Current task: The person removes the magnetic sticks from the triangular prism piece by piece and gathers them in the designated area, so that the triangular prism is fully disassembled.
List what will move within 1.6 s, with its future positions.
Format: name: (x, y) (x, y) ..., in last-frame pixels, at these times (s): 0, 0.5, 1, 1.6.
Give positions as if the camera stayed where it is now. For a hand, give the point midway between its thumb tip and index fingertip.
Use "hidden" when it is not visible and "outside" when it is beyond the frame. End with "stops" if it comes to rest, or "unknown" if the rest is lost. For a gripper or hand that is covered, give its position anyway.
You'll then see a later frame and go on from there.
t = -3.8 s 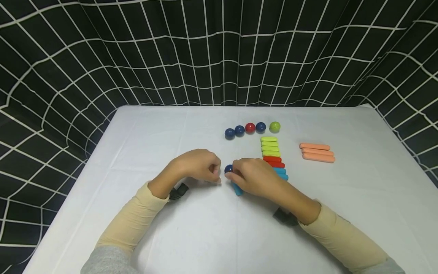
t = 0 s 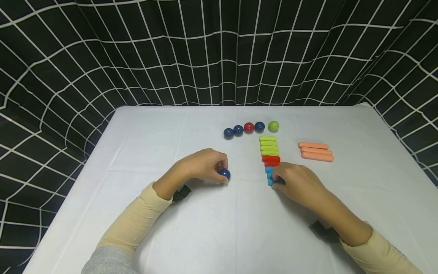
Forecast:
dark blue magnetic ball: (224, 175) (218, 150) (217, 135) (218, 135)
left hand: (229, 178) (224, 151) (223, 134) (224, 134)

